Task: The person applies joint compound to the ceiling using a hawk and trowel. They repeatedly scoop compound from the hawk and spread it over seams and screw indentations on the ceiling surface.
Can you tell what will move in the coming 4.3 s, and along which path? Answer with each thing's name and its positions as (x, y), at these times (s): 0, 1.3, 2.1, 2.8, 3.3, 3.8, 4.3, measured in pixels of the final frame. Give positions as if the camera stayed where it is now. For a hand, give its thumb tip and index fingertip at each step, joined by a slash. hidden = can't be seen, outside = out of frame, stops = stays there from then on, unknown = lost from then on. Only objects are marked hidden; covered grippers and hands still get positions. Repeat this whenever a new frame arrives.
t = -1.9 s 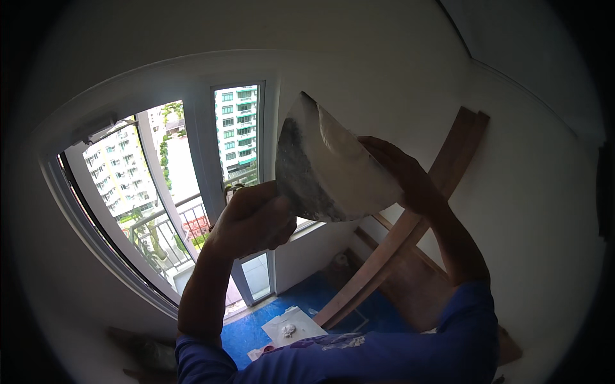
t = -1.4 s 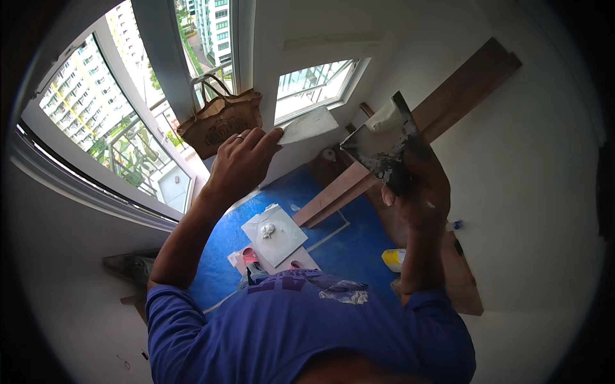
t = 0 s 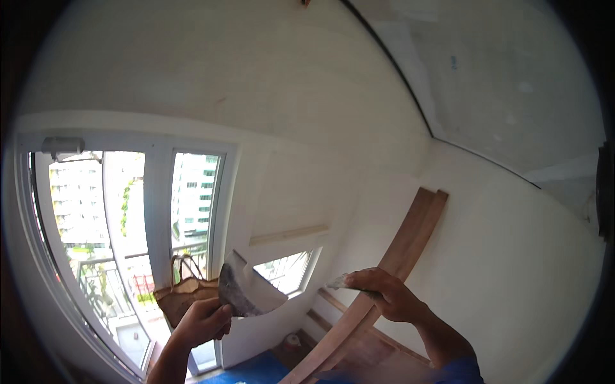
wide putty knife with handle: (245, 291) (290, 345) (288, 345) (286, 346) (284, 348) (282, 352) hidden
small rectangular metal scraper: (348, 283) outside outside outside outside outside outside
left hand: (229, 306)/(228, 322) (280, 368)/(283, 373) (277, 370)/(281, 373) (275, 373)/(278, 376) (275, 372)/(277, 374) (272, 377)/(277, 381) (271, 376)/(274, 378)
right hand: (361, 292)/(344, 278) outside outside outside outside outside (398, 20)/outside

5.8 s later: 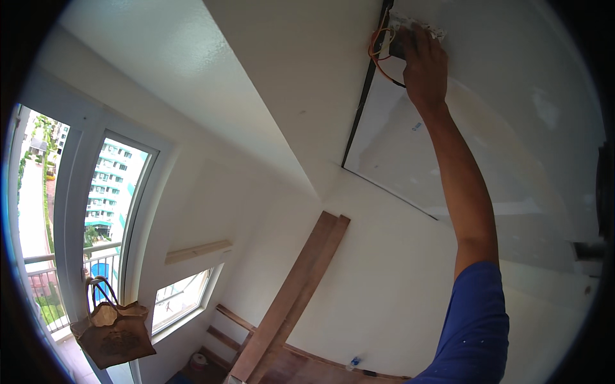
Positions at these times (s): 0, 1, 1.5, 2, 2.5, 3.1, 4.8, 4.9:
wide putty knife with handle: hidden (318, 270) (311, 283) (401, 120) (388, 54) outside hidden hidden
small rectangular metal scraper: (413, 36) (398, 195) (330, 281) (375, 228) (404, 175) (421, 38) (410, 47) (410, 47)
left hand: outside (291, 289)/(298, 307) (302, 301)/(294, 318) (385, 130)/(369, 111) (365, 54)/(354, 34) outside outside outside
right hand: (415, 54)/(405, 29) (399, 210)/(397, 190) (338, 288)/(328, 274) (379, 236)/(375, 223) (402, 181)/(406, 164) (411, 58)/(413, 35) (406, 60)/(401, 36) (406, 62)/(402, 38)

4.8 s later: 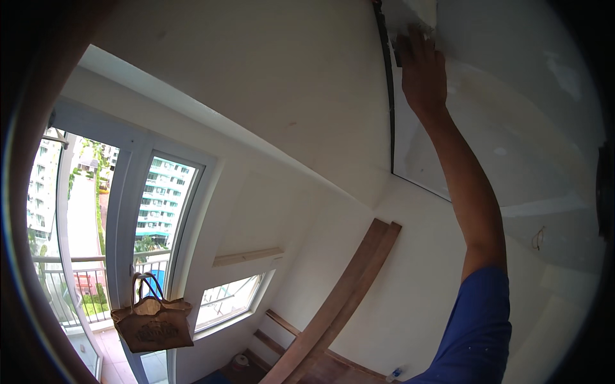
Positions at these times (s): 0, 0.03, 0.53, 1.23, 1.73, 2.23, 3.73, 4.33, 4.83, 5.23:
small rectangular metal scraper: (413, 40) (413, 40) (411, 20) (412, 15) (410, 69) (405, 106) (389, 117) (390, 86) (387, 72) (387, 66)
right hand: (414, 55)/(401, 31) (415, 57)/(402, 32) (414, 43)/(402, 20) (416, 30)/(407, 11) (412, 83)/(405, 62) (404, 121)/(401, 101) (389, 129)/(389, 119) (388, 96)/(390, 89) (386, 85)/(388, 74) (386, 79)/(388, 68)

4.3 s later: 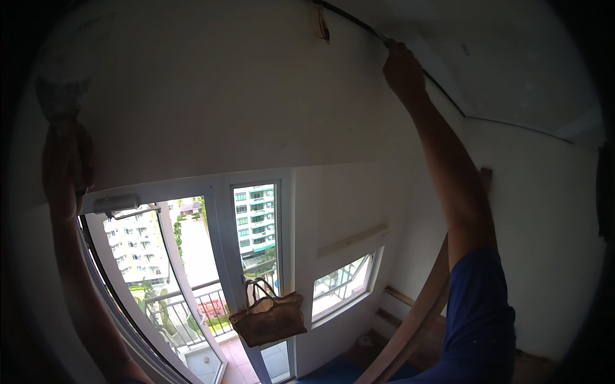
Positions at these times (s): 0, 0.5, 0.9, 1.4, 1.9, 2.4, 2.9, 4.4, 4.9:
wide putty knife with handle: (65, 88) (65, 88) (67, 87) (66, 88) (66, 88) (65, 95) (64, 97) (334, 291) (356, 283)
small rectangular metal scraper: (388, 44) (375, 35) (369, 30) (332, 10) (322, 4) outside outside (374, 262) (422, 290)
left hand: (61, 140)/(72, 123) (62, 139)/(81, 123) (61, 139)/(78, 122) (62, 135)/(83, 125) (60, 142)/(79, 123) (64, 141)/(84, 122) (62, 135)/(83, 126) (312, 317)/(317, 317) (357, 311)/(352, 306)
right hand: (392, 55)/(391, 46) (381, 47)/(378, 35) (376, 43)/(372, 31) (349, 27)/(345, 17) (331, 22)/(331, 8) (314, 11)/outside (315, 10)/outside (392, 275)/(383, 267) (431, 293)/(425, 288)

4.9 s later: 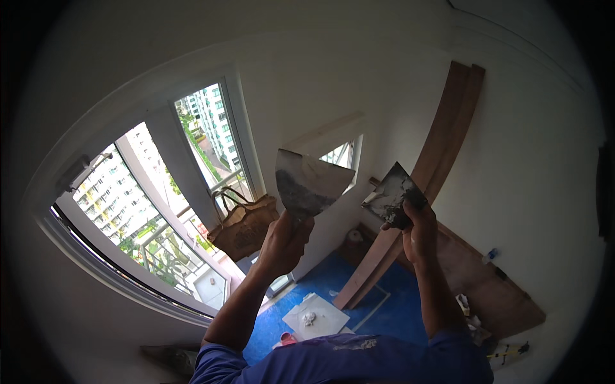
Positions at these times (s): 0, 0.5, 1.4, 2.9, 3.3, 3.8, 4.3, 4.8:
wide putty knife with handle: (308, 187) (339, 237) (317, 239) (232, 285) (236, 286) (237, 260) (285, 200) (246, 167)
small rectangular metal scraper: (395, 197) (385, 239) (357, 233) hidden hidden hidden (321, 157) (295, 169)
left hand: (311, 223)/(306, 216) (321, 253)/(320, 246) (312, 260)/(307, 248) (248, 302)/(241, 289) (249, 302)/(244, 290) (251, 290)/(251, 277) (274, 249)/(278, 232) (234, 206)/(228, 192)
right hand: (407, 202)/(399, 195) (402, 240)/(393, 236) (377, 232)/(369, 230) unknown

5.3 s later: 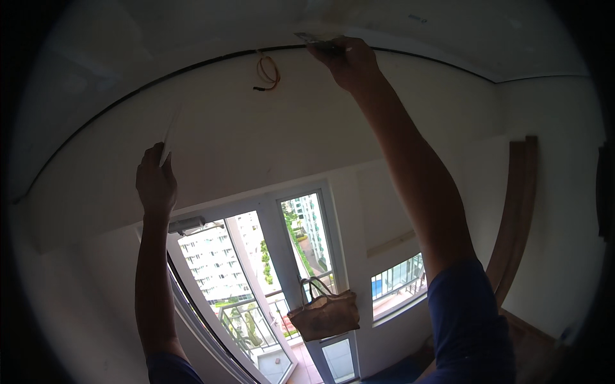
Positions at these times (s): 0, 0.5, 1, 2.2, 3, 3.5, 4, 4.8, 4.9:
wide putty knife with handle: (169, 139) (187, 148) (185, 150) (188, 151) (188, 150) (189, 150) (189, 149) (287, 182) (287, 180)
small rectangular metal scraper: (320, 43) (315, 25) (323, 39) (316, 36) (316, 31) (322, 31) (349, 1) (347, 166) (334, 170)
left hand: (165, 154)/(160, 147) (171, 172)/(171, 154) (170, 172)/(169, 156) (172, 173)/(171, 156) (172, 172)/(172, 156) (172, 172)/(171, 155) (182, 166)/(176, 154) (274, 205)/(280, 211) (278, 206)/(282, 210)
right hand: (323, 39)/(320, 40) (310, 22)/(321, 25) (320, 22)/(318, 32) (317, 26)/(314, 34) (308, 23)/(320, 32) (315, 23)/(317, 28) (348, 7)/(352, 9) (374, 174)/(348, 167) (354, 187)/(332, 179)

